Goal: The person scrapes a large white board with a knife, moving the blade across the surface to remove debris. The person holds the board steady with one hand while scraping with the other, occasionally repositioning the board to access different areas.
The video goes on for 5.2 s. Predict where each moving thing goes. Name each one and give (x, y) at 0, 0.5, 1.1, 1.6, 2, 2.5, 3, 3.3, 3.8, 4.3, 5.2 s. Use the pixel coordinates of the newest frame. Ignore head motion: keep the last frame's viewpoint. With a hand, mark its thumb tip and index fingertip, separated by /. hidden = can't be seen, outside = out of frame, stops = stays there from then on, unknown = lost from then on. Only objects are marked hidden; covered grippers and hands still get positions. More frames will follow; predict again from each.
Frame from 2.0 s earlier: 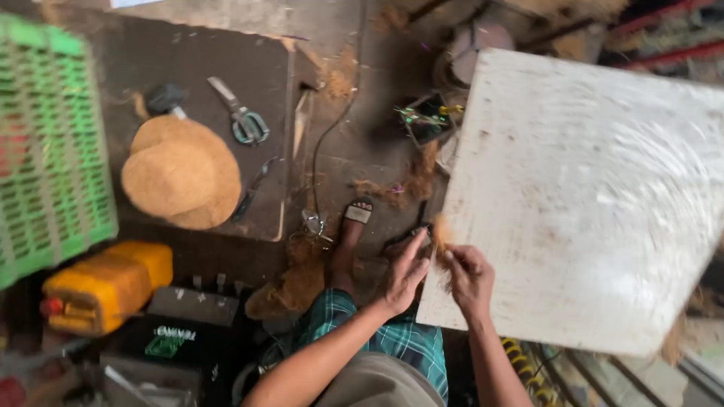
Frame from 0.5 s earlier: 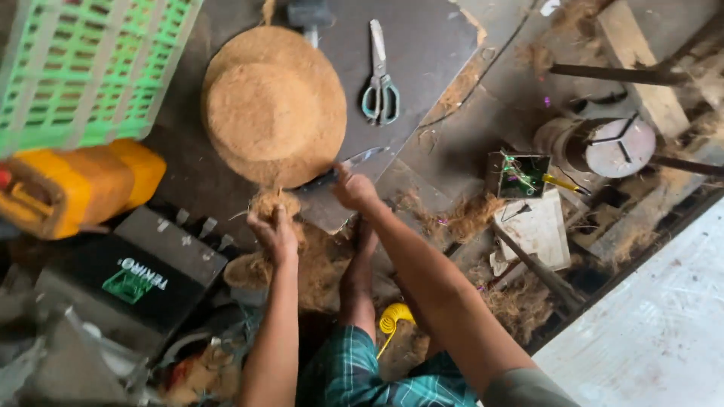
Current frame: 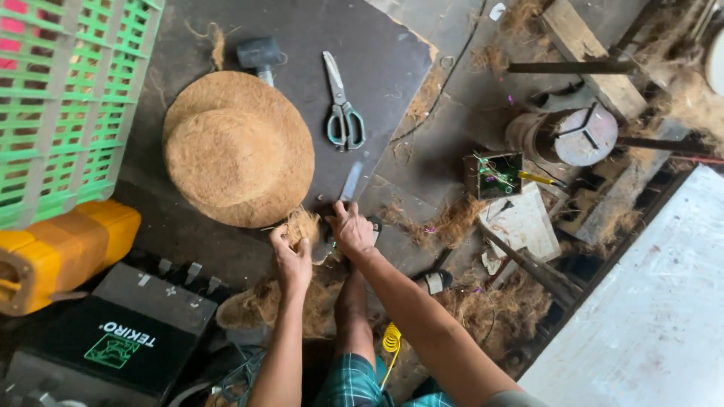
black-handled knife: (345, 200) (406, 217) (603, 277) (668, 346) (649, 363) (640, 388) outside outside outside outside outside
clump of brown coconut fiber: (300, 228) (304, 220) (288, 221) (290, 225) (302, 203) (292, 206) (315, 196) stops
left hand: (306, 239)/(286, 227) (310, 224)/(288, 211) (318, 235)/(289, 226) (323, 249)/(263, 210) (309, 220)/(285, 225) (303, 250)/(278, 222) (276, 271)/(293, 260) (355, 285)/(360, 272) outside outside outside
right hand: (327, 219)/(336, 211) (390, 216)/(386, 212) (572, 275)/(578, 276) (635, 331)/(629, 324) (638, 346)/(607, 358) (628, 380)/outside outside/(621, 390) outside outside outside outside

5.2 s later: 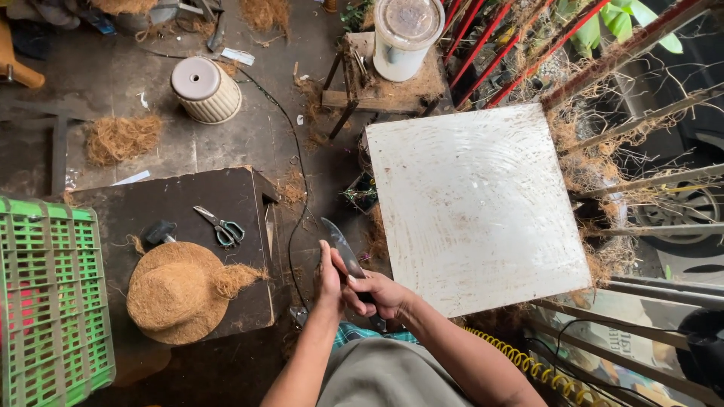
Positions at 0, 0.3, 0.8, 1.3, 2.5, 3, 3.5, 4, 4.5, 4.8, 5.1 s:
black-handled knife: (354, 269) (370, 254) (416, 286) (517, 243) (451, 228) (522, 194) (481, 218) (434, 225) (480, 207) (454, 222) (477, 232)
left hand: (322, 240)/(351, 268) (349, 242)/(362, 246) (368, 236)/(371, 247) (398, 253)/(399, 231) (413, 242)/(411, 217) (410, 242)/(410, 216) (410, 241)/(409, 217) (405, 240)/(408, 219) stops
right hand: (341, 267)/(360, 305) (365, 256)/(349, 271) (425, 249)/(389, 259) (517, 243)/(519, 230) (456, 234)/(446, 214) (522, 202)/(527, 181) (482, 230)/(483, 202) (431, 232)/(430, 211) (477, 213)/(483, 190) (456, 234)/(452, 205) (474, 241)/(481, 217)

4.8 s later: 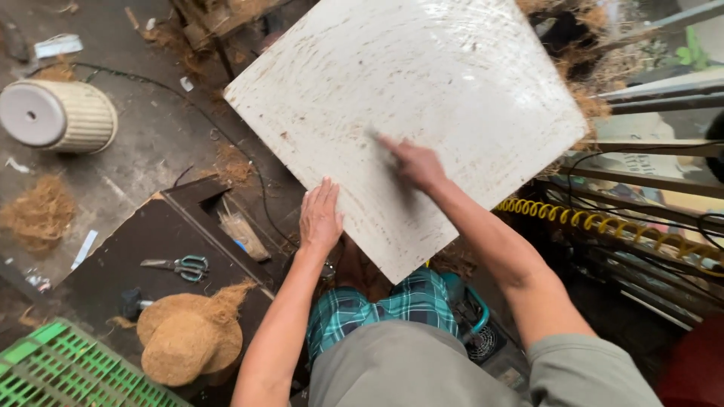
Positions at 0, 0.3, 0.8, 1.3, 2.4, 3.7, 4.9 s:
black-handled knife: (391, 155) (425, 150) (419, 161) (400, 173) (450, 152) (464, 162) (408, 204)
right hand: (401, 166)/(379, 136) (427, 160)/(421, 130) (419, 164)/(416, 137) (401, 185)/(392, 155) (453, 155)/(451, 130) (458, 167)/(458, 138) (409, 225)/(396, 189)

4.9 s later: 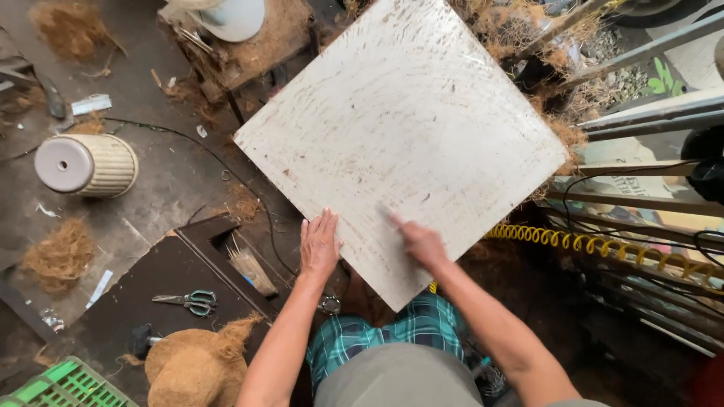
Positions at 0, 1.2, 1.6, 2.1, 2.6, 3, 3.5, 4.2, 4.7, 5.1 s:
black-handled knife: (403, 230) (487, 119) (394, 166) (392, 168) (392, 168) (390, 168) (389, 169) (390, 170) (391, 169) (455, 117)
right hand: (405, 249)/(391, 216) (489, 118)/(492, 94) (393, 172)/(384, 151) (392, 173)/(381, 154) (392, 173)/(381, 155) (392, 173)/(381, 155) (391, 175)/(381, 156) (392, 174)/(381, 155) (393, 175)/(382, 155) (457, 119)/(454, 97)

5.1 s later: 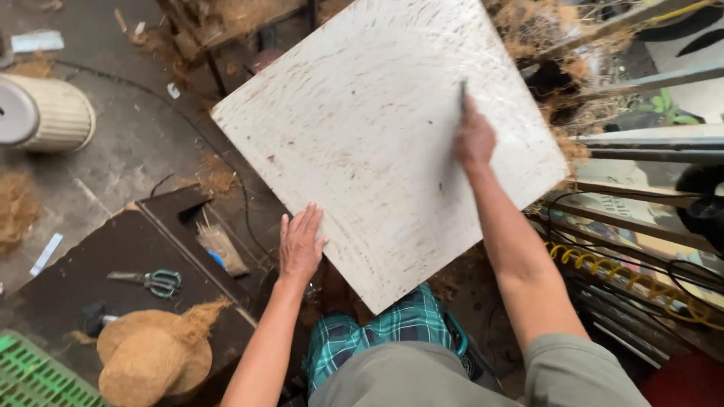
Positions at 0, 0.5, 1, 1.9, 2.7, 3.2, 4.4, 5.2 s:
black-handled knife: (464, 119) (376, 197) (434, 129) (391, 167) (409, 295) (547, 239) (554, 187) (499, 94)
left hand: (326, 241)/(321, 211) (303, 249)/(277, 231) (264, 285)/(273, 294) (322, 206)/(321, 197) (392, 296)/(384, 287) (364, 247)/(363, 218) (369, 163)/(375, 124) (331, 125)/(351, 74)
right hand: (467, 122)/(466, 96) (376, 212)/(364, 193) (437, 134)/(438, 103) (394, 185)/(377, 151) (411, 297)/(417, 296) (548, 243)/(558, 227) (555, 189)/(574, 176) (495, 103)/(509, 86)

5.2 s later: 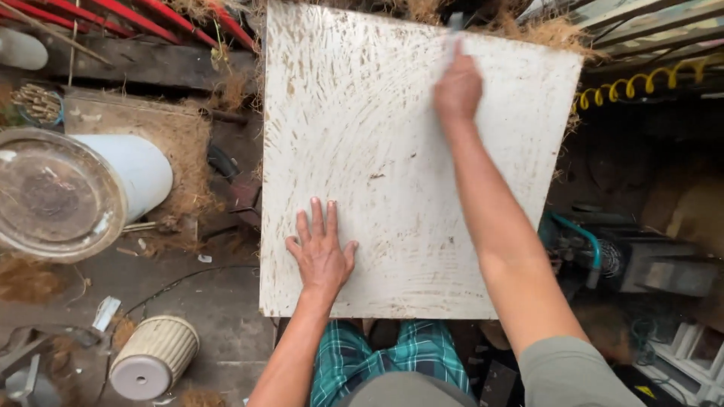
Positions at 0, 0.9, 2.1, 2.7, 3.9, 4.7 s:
black-handled knife: (455, 62) (395, 48) (433, 85) (323, 72) (315, 60) (361, 60)
left hand: (353, 244)/(330, 201) (352, 242)/(325, 205) (318, 251)/(307, 208) (262, 212)/(246, 167) (255, 208)/(244, 170) (257, 208)/(242, 167)
right hand: (459, 75)/(457, 45) (407, 69)/(403, 27) (433, 77)/(447, 54) (324, 86)/(322, 55) (321, 78)/(314, 39) (359, 59)/(371, 28)

